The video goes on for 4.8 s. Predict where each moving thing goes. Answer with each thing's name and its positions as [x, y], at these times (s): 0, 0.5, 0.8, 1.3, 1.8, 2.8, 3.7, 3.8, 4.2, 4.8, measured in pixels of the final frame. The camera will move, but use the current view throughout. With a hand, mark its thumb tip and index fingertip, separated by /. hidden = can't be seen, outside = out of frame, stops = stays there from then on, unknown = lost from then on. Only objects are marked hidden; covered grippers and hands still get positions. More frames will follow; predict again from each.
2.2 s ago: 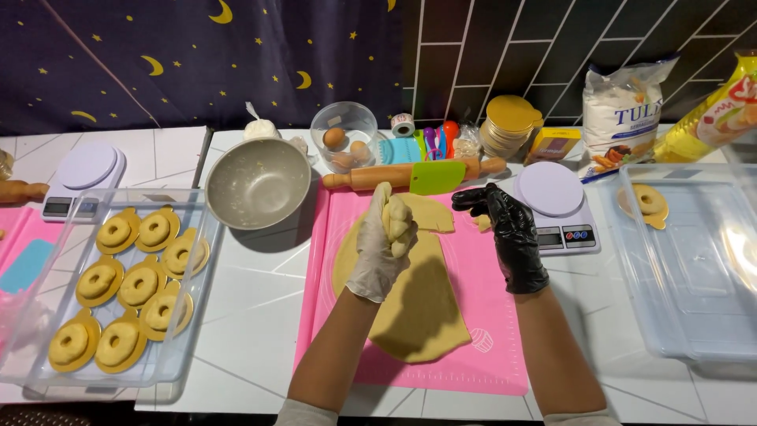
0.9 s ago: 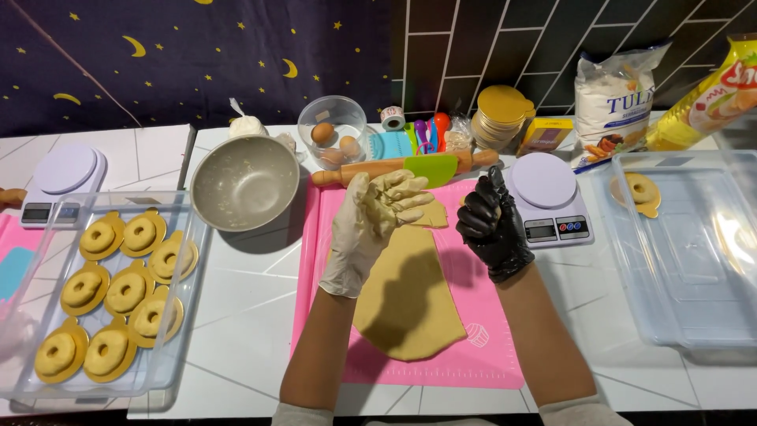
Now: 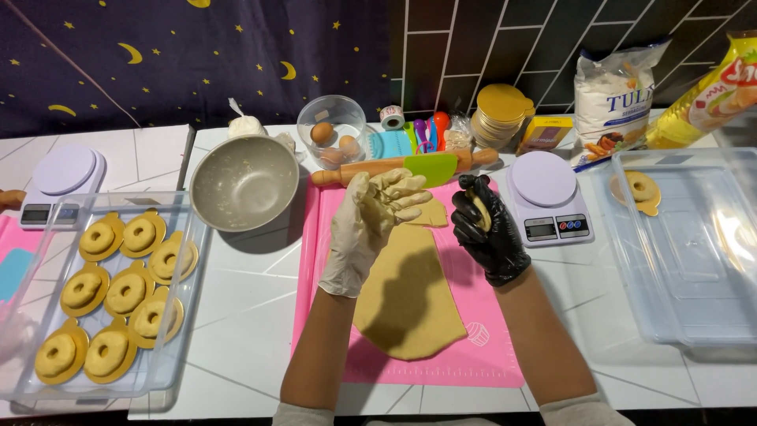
small ball of dough: [480, 213] [476, 204] [470, 203] [485, 218] [462, 204] [475, 201] [476, 197] [484, 200] [484, 203] [475, 203]
right hand: [481, 183]/[462, 184] [480, 177]/[457, 181] [458, 195]/[453, 170] [493, 175]/[485, 211] [467, 194]/[453, 176] [491, 171]/[453, 182] [495, 175]/[468, 177] [496, 172]/[481, 188] [493, 174]/[474, 192] [481, 180]/[468, 190]

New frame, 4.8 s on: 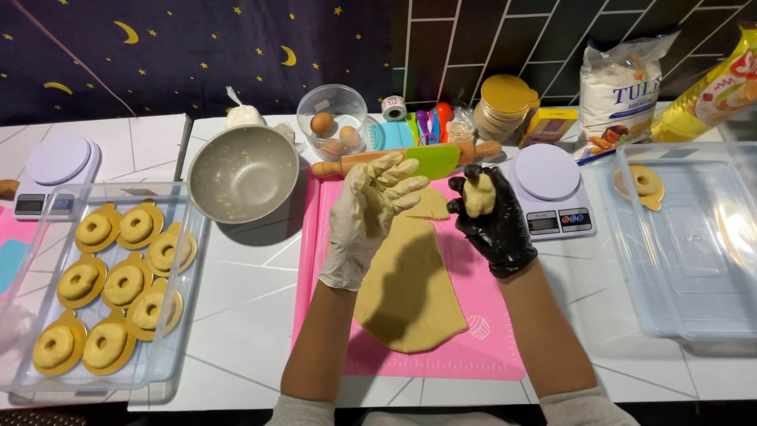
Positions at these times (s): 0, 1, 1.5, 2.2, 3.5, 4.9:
small ball of dough: [479, 195] [480, 192] [478, 195] [484, 189] [488, 202] [375, 206]
left hand: [360, 174]/[394, 158] [361, 169]/[396, 157] [360, 168]/[395, 158] [360, 169]/[395, 158] [364, 169]/[399, 158] [344, 171]/[380, 182]
right hand: [486, 172]/[472, 182] [500, 165]/[463, 164] [481, 174]/[457, 171] [470, 180]/[466, 181] [491, 168]/[482, 208] [489, 175]/[465, 170]

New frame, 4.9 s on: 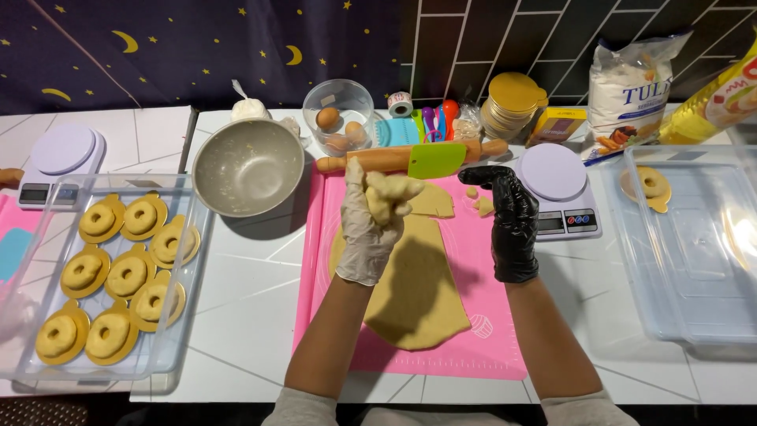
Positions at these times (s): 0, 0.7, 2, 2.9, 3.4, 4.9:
small ball of dough: [380, 202] [382, 202] [380, 210] [391, 196] [422, 208] [404, 215]
left hand: [350, 167]/[385, 178] [367, 169]/[380, 199] [356, 165]/[369, 198] [370, 164]/[421, 164] [402, 166]/[444, 173] [373, 168]/[440, 162]
right hand: [497, 174]/[472, 168] [495, 174]/[466, 178] [490, 174]/[464, 193] [459, 192]/[449, 191] [415, 227]/[418, 191] [448, 232]/[436, 200]

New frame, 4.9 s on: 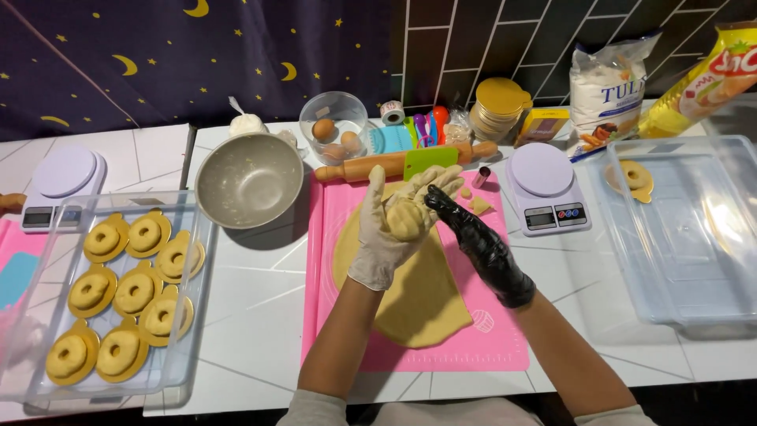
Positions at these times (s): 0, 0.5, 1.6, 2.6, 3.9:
left hand: [374, 176]/[437, 167] [380, 172]/[437, 161] [374, 158]/[413, 159] [378, 167]/[417, 152] [369, 177]/[414, 171]
right hand: [448, 232]/[435, 203] [405, 273]/[403, 228] [397, 269]/[392, 229] [396, 278]/[394, 235] [400, 228]/[411, 201]

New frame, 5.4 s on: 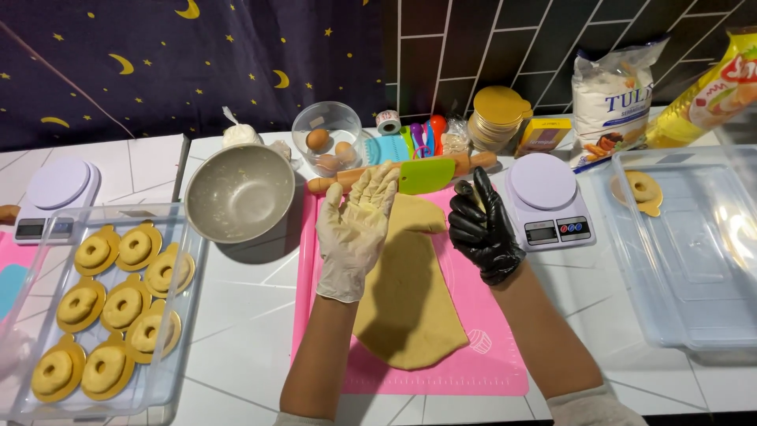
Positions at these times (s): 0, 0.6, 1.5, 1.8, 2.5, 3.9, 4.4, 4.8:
small ball of dough: [477, 200] [452, 208] [471, 213] [470, 206] [483, 215] [469, 207] [473, 204] [474, 212]
left hand: [336, 183]/[368, 168] [333, 182]/[362, 166] [335, 183]/[359, 168] [322, 183]/[349, 194] [321, 183]/[364, 168] [324, 183]/[362, 170] [325, 183]/[362, 171] [328, 179]/[354, 201]
right hand: [479, 173]/[458, 184] [461, 186]/[439, 175] [480, 176]/[460, 189] [468, 182]/[445, 177] [498, 178]/[481, 217] [478, 174]/[456, 195] [485, 172]/[454, 180] [471, 181]/[460, 173]

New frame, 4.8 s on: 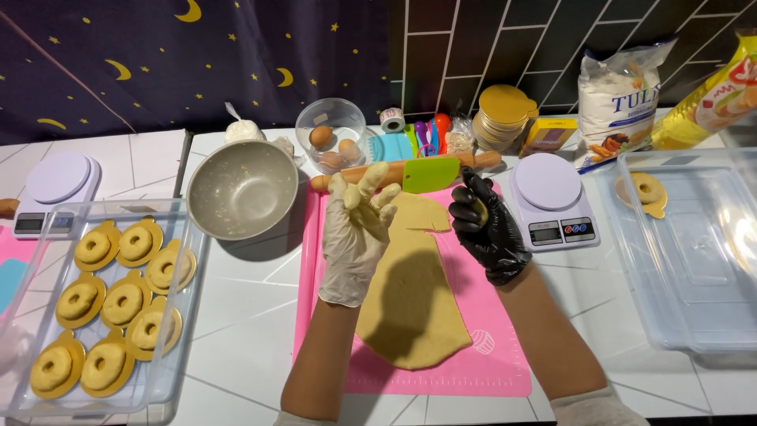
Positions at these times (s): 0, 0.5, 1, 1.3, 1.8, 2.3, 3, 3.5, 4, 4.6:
small ball of dough: [479, 212] [476, 208] [462, 200] [468, 200] [459, 198] [455, 201] [469, 195] [466, 199] [468, 204] [471, 196]
left hand: [333, 177]/[359, 199] [343, 181]/[367, 180] [331, 186]/[382, 177] [328, 187]/[377, 177] [329, 186]/[377, 177] [333, 184]/[377, 174] stops
right hand: [476, 181]/[465, 172] [474, 181]/[466, 162] [460, 189]/[446, 167] [475, 178]/[445, 181] [473, 183]/[442, 171] [454, 192]/[445, 178] [460, 183]/[455, 186] [474, 178]/[454, 191] [482, 173]/[454, 187] [485, 174]/[453, 178]

